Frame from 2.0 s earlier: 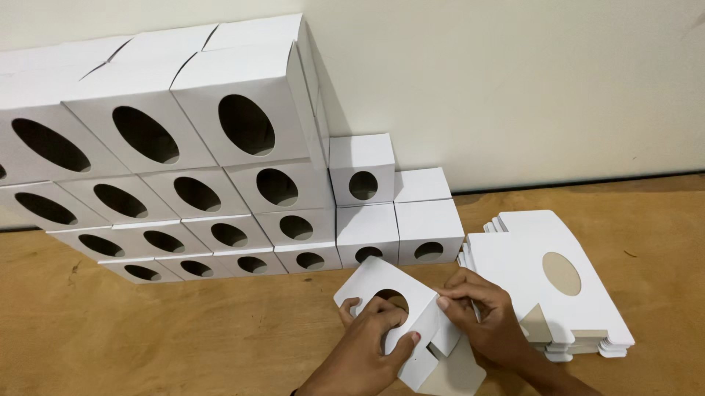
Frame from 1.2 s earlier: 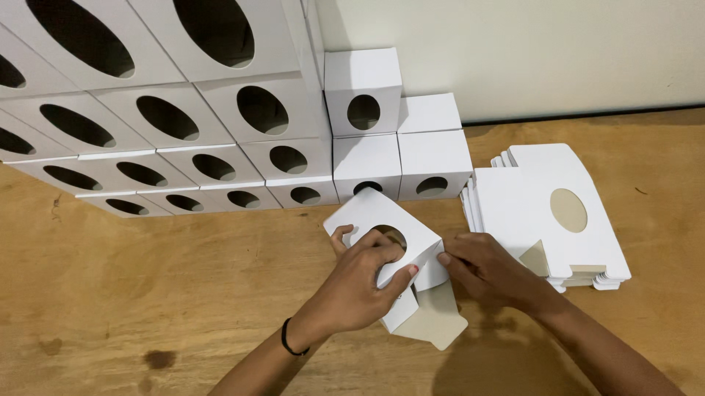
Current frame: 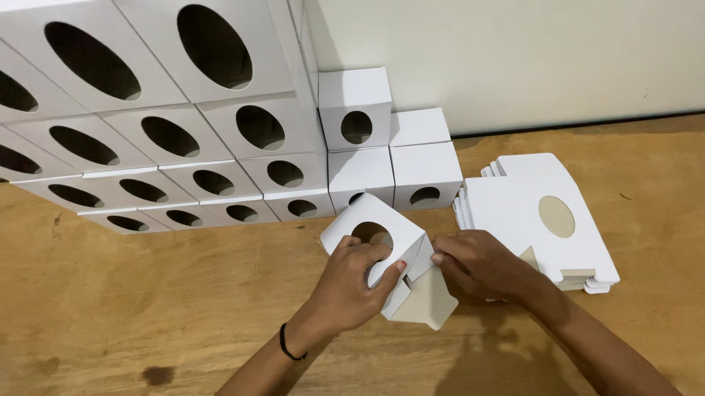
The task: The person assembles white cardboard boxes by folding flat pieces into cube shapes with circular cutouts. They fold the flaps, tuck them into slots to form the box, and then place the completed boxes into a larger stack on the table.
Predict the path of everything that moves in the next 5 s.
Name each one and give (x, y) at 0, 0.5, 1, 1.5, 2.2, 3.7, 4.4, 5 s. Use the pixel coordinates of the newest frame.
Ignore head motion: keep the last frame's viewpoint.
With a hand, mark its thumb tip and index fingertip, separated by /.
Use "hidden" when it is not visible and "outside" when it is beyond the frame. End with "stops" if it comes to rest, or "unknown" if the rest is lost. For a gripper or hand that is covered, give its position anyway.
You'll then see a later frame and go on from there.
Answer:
white cardboard box with round cutout: (380, 252) (377, 252) (379, 257) (389, 268) (414, 250) (415, 268) (424, 263) (426, 259)
left hand: (403, 262)/(377, 282) (403, 263)/(373, 282) (410, 272)/(380, 289) (414, 281)/(386, 296) (391, 248)/(398, 262) (409, 276)/(405, 293) (408, 286)/(411, 290) (419, 293)/(434, 272)
right hand: (436, 256)/(453, 265) (433, 259)/(450, 270) (434, 261)/(456, 274) (438, 261)/(463, 271) (477, 242)/(449, 212) (436, 290)/(439, 269) (454, 291)/(435, 215) (442, 301)/(446, 224)

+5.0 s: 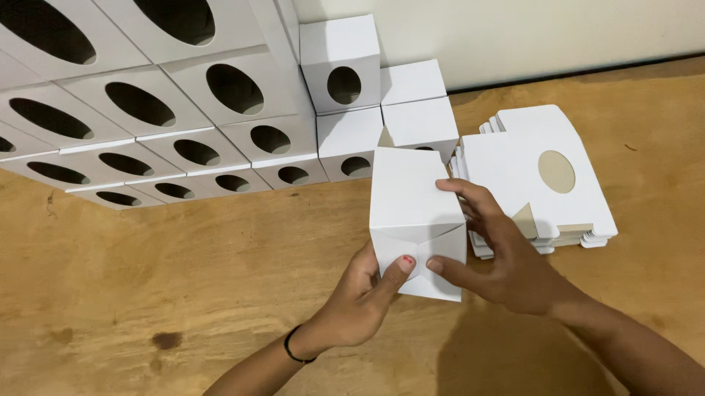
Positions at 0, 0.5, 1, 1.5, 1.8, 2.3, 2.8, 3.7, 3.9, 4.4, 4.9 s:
white cardboard box with round cutout: (416, 222) (497, 183) (492, 99) (474, 80) (475, 78) (475, 78) (473, 85) (461, 95) (457, 93) (465, 98) (456, 96)
left hand: (409, 256)/(426, 235) (490, 218)/(497, 196) (509, 134)/(495, 144) (493, 124)/(485, 129) (496, 120)/(489, 128) (493, 124)/(489, 129) (488, 132)/(494, 118) (484, 121)/(480, 125) (468, 128)/(473, 121) (472, 142)/(478, 122) (471, 152)/(464, 152)
right hand: (433, 263)/(437, 186) (519, 225)/(527, 128) (567, 113)/(556, 36) (534, 93)/(526, 41) (538, 93)/(535, 45) (545, 95)/(546, 50) (540, 87)/(534, 49) (524, 100)/(522, 57) (516, 96)/(502, 65) (531, 112)/(504, 97) (533, 136)/(533, 70)

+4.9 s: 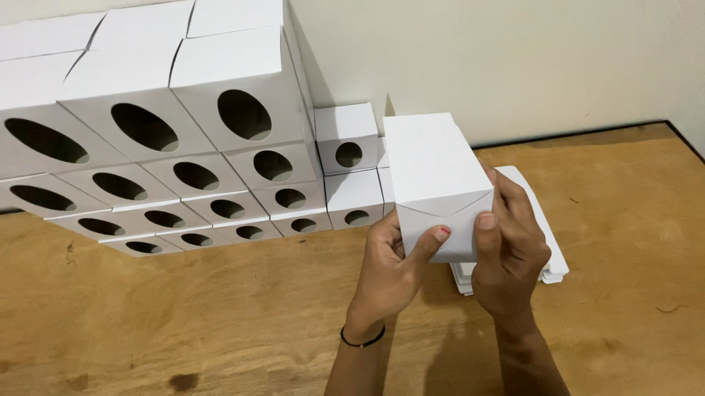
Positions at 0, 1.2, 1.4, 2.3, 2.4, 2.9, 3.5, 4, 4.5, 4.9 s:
white cardboard box with round cutout: (438, 186) (405, 184) (407, 179) (407, 179) (408, 179) (412, 182) (414, 181) (400, 173) (462, 173) (492, 193)
left hand: (450, 222)/(445, 221) (417, 226)/(423, 215) (427, 225)/(423, 205) (421, 207)/(421, 182) (428, 214)/(427, 188) (423, 214)/(417, 179) (406, 215)/(413, 178) (390, 214)/(393, 177) (474, 254)/(455, 225) (439, 248)/(441, 245)
right hand: (487, 214)/(485, 172) (453, 212)/(461, 168) (451, 203)/(461, 162) (456, 197)/(450, 163) (461, 197)/(453, 167) (473, 205)/(465, 175) (482, 214)/(467, 173) (471, 205)/(461, 180) (592, 234)/(516, 153) (529, 241)/(522, 172)

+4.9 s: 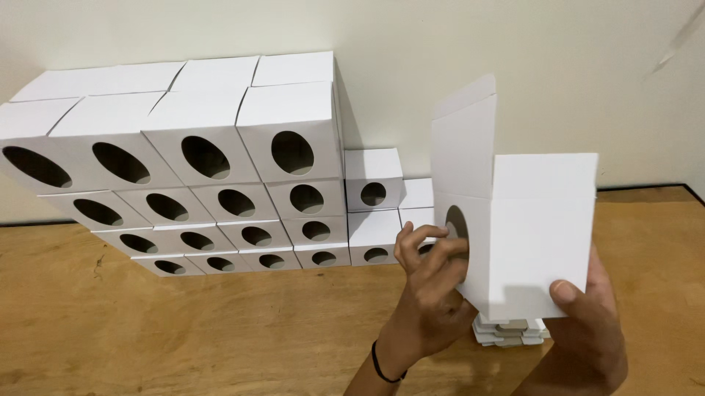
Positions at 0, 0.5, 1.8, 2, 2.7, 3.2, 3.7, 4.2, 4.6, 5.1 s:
white cardboard box with round cutout: (518, 236) (492, 270) (444, 266) (448, 269) (444, 278) (449, 273) (447, 266) (450, 268) (449, 266) (442, 268)
left hand: (465, 286)/(468, 284) (468, 302)/(398, 190) (459, 299)/(399, 201) (457, 303)/(394, 196) (443, 297)/(390, 195) (446, 307)/(393, 190) (457, 300)/(400, 192) (458, 295)/(405, 194) (459, 289)/(405, 193) (450, 288)/(396, 191)
right hand: (556, 285)/(545, 220) (517, 316)/(521, 225) (470, 282)/(456, 269) (463, 275)/(469, 245) (454, 289)/(434, 273) (472, 265)/(477, 296) (463, 265)/(473, 280) (475, 261)/(470, 261) (472, 263)/(473, 269) (473, 259)/(468, 263)

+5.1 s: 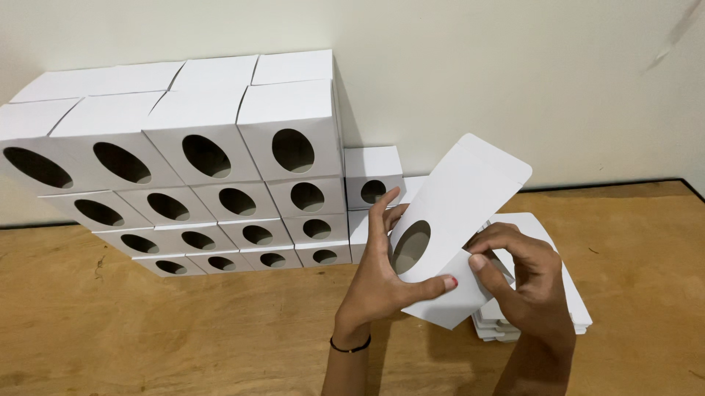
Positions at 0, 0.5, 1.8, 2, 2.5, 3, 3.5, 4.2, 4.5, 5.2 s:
white cardboard box with round cutout: (444, 264) (436, 263) (439, 281) (438, 275) (442, 277) (446, 285) (455, 300) (448, 313) (436, 327) (440, 308)
left hand: (453, 283)/(398, 187) (439, 278)/(383, 187) (422, 297)/(422, 213) (421, 291)/(414, 208) (423, 290)/(412, 204) (422, 304)/(422, 215) (433, 318)/(449, 234) (429, 334)/(458, 267) (420, 321)/(456, 272) (402, 290)/(445, 234)
right hand: (475, 255)/(470, 259) (476, 255)/(476, 263) (477, 278)/(483, 294) (483, 271)/(496, 292) (493, 280)/(505, 303) (541, 245)/(522, 243) (504, 252)/(503, 251) (475, 269)/(469, 261) (468, 275)/(456, 278) (481, 252)/(468, 256)

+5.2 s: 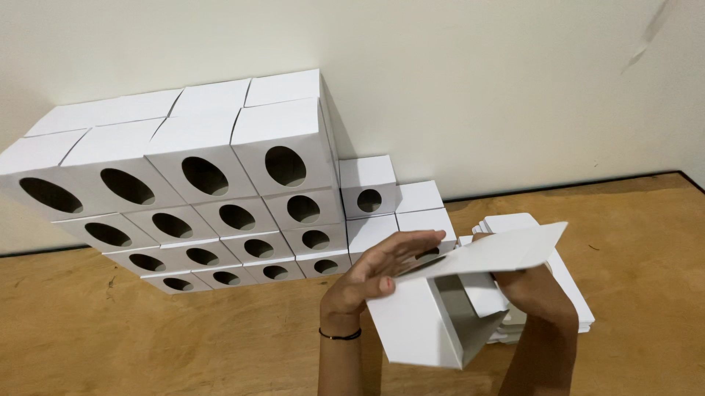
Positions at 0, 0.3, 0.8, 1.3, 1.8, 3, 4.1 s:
white cardboard box with round cutout: (432, 308) (444, 262) (421, 236) (411, 233) (401, 229) (414, 239) (412, 228)
left hand: (389, 290)/(431, 236) (384, 322)/(403, 200) (421, 307)/(391, 210) (420, 305)/(381, 209) (408, 292)/(367, 208) (396, 298)/(381, 205) (375, 219)/(384, 205)
right hand: (472, 252)/(461, 257) (497, 220)/(489, 244) (482, 232)/(478, 252) (474, 238)/(475, 265) (463, 241)/(471, 270) (465, 239)/(487, 270) (488, 226)/(494, 198)

